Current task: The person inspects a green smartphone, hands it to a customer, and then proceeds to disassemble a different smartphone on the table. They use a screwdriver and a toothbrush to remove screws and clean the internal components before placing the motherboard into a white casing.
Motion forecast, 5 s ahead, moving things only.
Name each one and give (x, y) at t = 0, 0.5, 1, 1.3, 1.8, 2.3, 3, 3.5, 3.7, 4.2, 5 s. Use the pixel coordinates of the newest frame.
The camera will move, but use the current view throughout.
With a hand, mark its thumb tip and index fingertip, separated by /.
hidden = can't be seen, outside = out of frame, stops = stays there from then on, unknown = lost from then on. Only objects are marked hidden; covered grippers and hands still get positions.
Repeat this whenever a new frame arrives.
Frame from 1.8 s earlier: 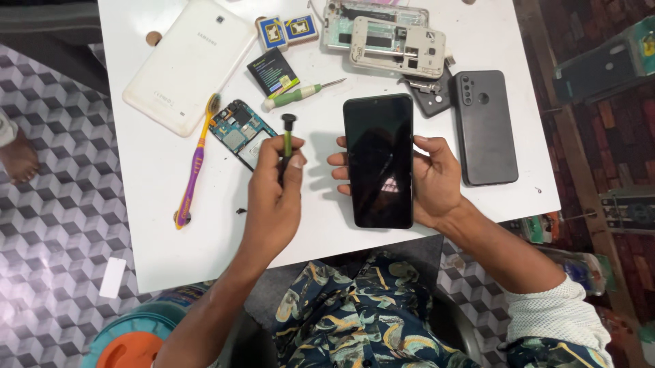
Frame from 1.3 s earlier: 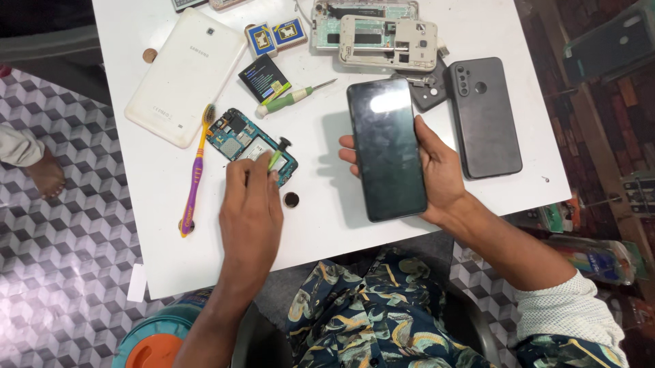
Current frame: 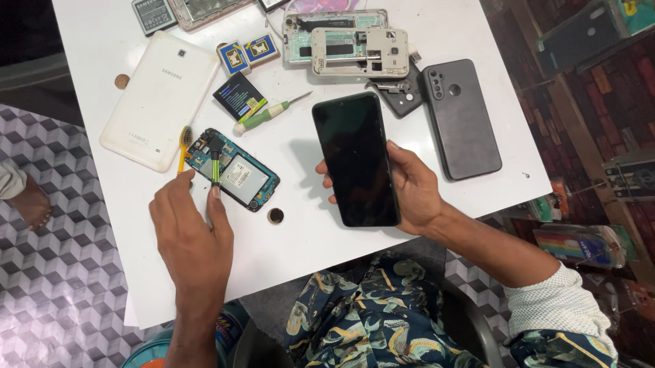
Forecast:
green smartphone: (356, 159) (360, 158) (373, 154) (377, 158) (370, 165) (376, 161) (370, 164) (369, 161) (369, 160) (370, 164) (360, 179)
left hand: (214, 193)/(190, 172) (317, 199)/(317, 173) (335, 218)/(322, 189) (341, 237)/(346, 207) (337, 238)/(345, 213) (346, 243)/(352, 216) (353, 251)/(355, 218) (350, 247)/(348, 214) (352, 248)/(348, 215) (357, 254)/(349, 222) (338, 249)/(321, 225)
right hand: (388, 140)/(334, 143) (395, 132)/(333, 140) (407, 127)/(342, 132) (411, 132)/(347, 133) (399, 146)/(341, 138) (401, 143)/(351, 133) (391, 147)/(346, 139) (391, 144)/(354, 166) (386, 150)/(359, 170) (391, 148)/(367, 171) (389, 131)/(374, 109)

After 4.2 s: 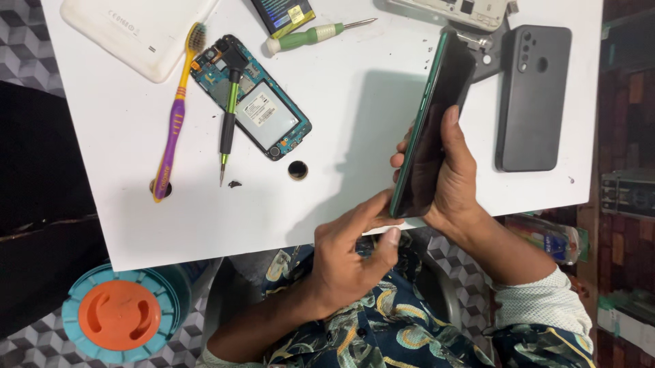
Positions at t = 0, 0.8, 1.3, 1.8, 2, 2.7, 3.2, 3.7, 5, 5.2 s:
green smartphone: (432, 125) (424, 142) (418, 137) (432, 124) (430, 123) (420, 121) (345, 112) (240, 128) (216, 128) (221, 129)
left hand: (394, 229)/(393, 190) (374, 219)/(367, 190) (379, 214)/(369, 188) (387, 211)/(389, 185) (384, 208)/(386, 180) (377, 209)/(370, 175) (318, 210)/(300, 173) (240, 219)/(236, 187) (225, 227)/(211, 192) (228, 217)/(218, 212)
right hand: (460, 110)/(416, 130) (483, 88)/(458, 53) (479, 124)/(456, 47) (446, 87)/(450, 63) (447, 78)/(446, 66) (444, 74)/(447, 67) (359, 74)/(392, 46) (215, 83)/(269, 49) (184, 81)/(240, 40) (187, 94)/(243, 25)

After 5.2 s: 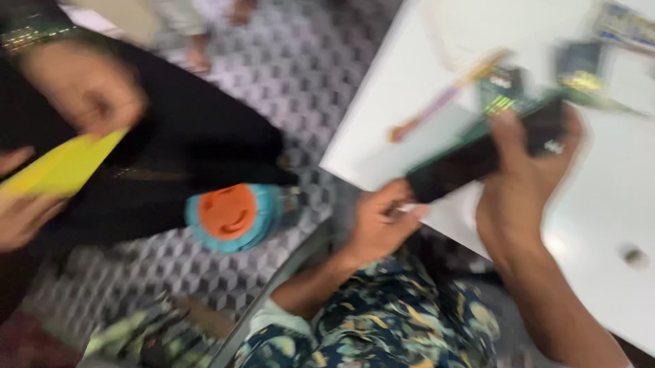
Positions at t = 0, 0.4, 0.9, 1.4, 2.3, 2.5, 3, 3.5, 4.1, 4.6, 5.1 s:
green smartphone: (484, 151) (430, 136) (392, 120) (449, 163) (464, 161) (462, 166) (425, 152) (298, 109) (256, 87) (112, 69) (112, 69)
left hand: (423, 210)/(414, 202) (379, 188)/(389, 172) (344, 178)/(352, 157) (391, 200)/(402, 186) (258, 167)/(274, 134) (266, 170)/(277, 137) (379, 194)/(385, 175) (289, 168)/(290, 151) (244, 153)/(257, 140) (321, 164)/(335, 159) (402, 233)/(400, 209)
right hand: (506, 120)/(560, 100) (457, 171)/(527, 112) (470, 216)/(481, 177) (498, 165)/(459, 141) (502, 141)/(491, 121) (499, 140)/(490, 115) (449, 135)/(436, 117) (415, 185)/(413, 152) (423, 182)/(412, 158) (440, 187)/(427, 169) (445, 182)/(439, 165)

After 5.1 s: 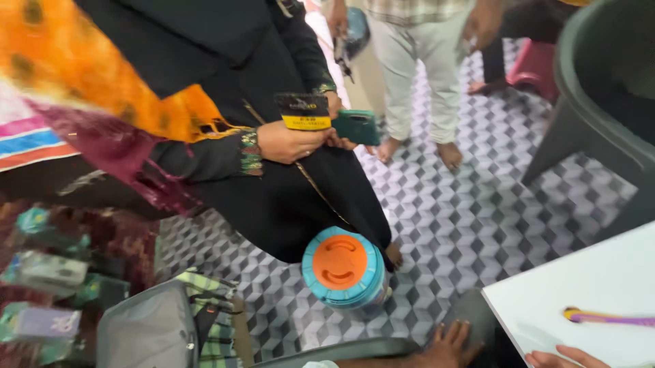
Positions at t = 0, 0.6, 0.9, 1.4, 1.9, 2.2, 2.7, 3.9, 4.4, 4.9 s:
black and lime-green screwdriver: (652, 295) (652, 295) (652, 295) (652, 295) outside outside outside outside outside outside
left hand: (477, 359)/(485, 334) (454, 319)/(454, 297) (442, 363)/(453, 364) outside/(650, 306) outside outside outside outside outside outside
right hand: (556, 327)/(553, 309) outside outside outside outside outside outside outside outside outside

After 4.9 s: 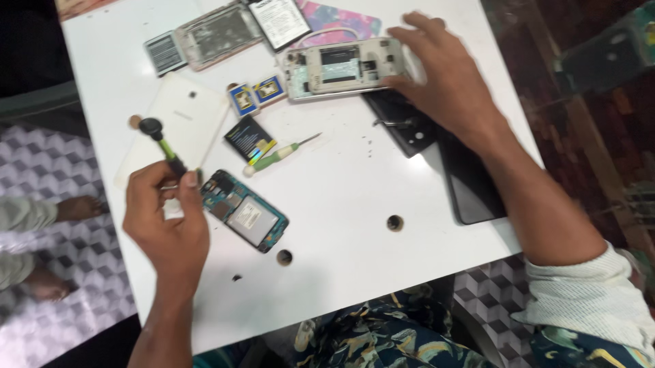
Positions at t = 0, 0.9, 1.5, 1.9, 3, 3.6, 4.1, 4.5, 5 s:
black and lime-green screwdriver: (173, 160) (269, 185) (176, 169) (179, 157) (185, 168) (143, 189) (123, 201) (139, 201) (39, 199)
pale green and white screwdriver: (276, 155) (261, 145) (250, 171) (250, 171) (250, 171) (250, 171) (250, 171) (239, 163) (230, 166)
stacked white phone casings: (350, 67) (329, 46) stops
dark grey phone case: (474, 174) (474, 174) (474, 174) (474, 174) (477, 133) (484, 138) stops
black back cover with small parts: (403, 123) (403, 123) (403, 123) (403, 123) (403, 123) (381, 89) (371, 89) stops
left hand: (191, 172)/(179, 174) (271, 192)/(262, 166) (197, 178)/(192, 170) (198, 170)/(189, 158) (210, 173)/(200, 161) (186, 178)/(180, 168) (172, 188)/(168, 191) (182, 191)/(175, 191) (111, 186)/(108, 185)
right hand: (387, 84)/(391, 32) (401, 101)/(384, 93) (404, 126)/(412, 92) (440, 135)/(469, 71) (432, 154)/(463, 92) (381, 140)/(400, 74) (311, 206)/(292, 177) (316, 207)/(286, 188) (323, 211)/(281, 200)

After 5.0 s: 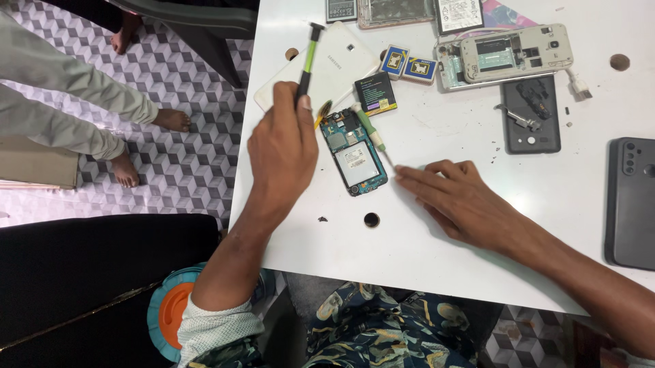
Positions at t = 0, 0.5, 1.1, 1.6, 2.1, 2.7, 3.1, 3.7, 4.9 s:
black and lime-green screwdriver: (306, 77) (317, 75) (317, 76) (315, 77) (314, 77) (301, 73) (305, 74) (311, 79) (286, 103)
pale green and white screwdriver: (370, 130) (367, 128) (367, 128) (361, 125) (362, 130) (344, 144) stops
left hand: (306, 98)/(301, 97) (313, 101)/(305, 97) (312, 104)/(305, 101) (312, 102)/(305, 102) (310, 103)/(305, 103) (300, 97)/(293, 98) (302, 99)/(295, 97) (304, 98)/(297, 96) (312, 97)/(313, 91)
right hand: (430, 204)/(398, 178) (415, 199)/(393, 176) (387, 192)/(376, 170) (373, 157)/(368, 143) (370, 142)/(378, 127) (356, 192)/(362, 152) (354, 200)/(365, 155) (392, 240)/(389, 226) (408, 274)/(405, 264)

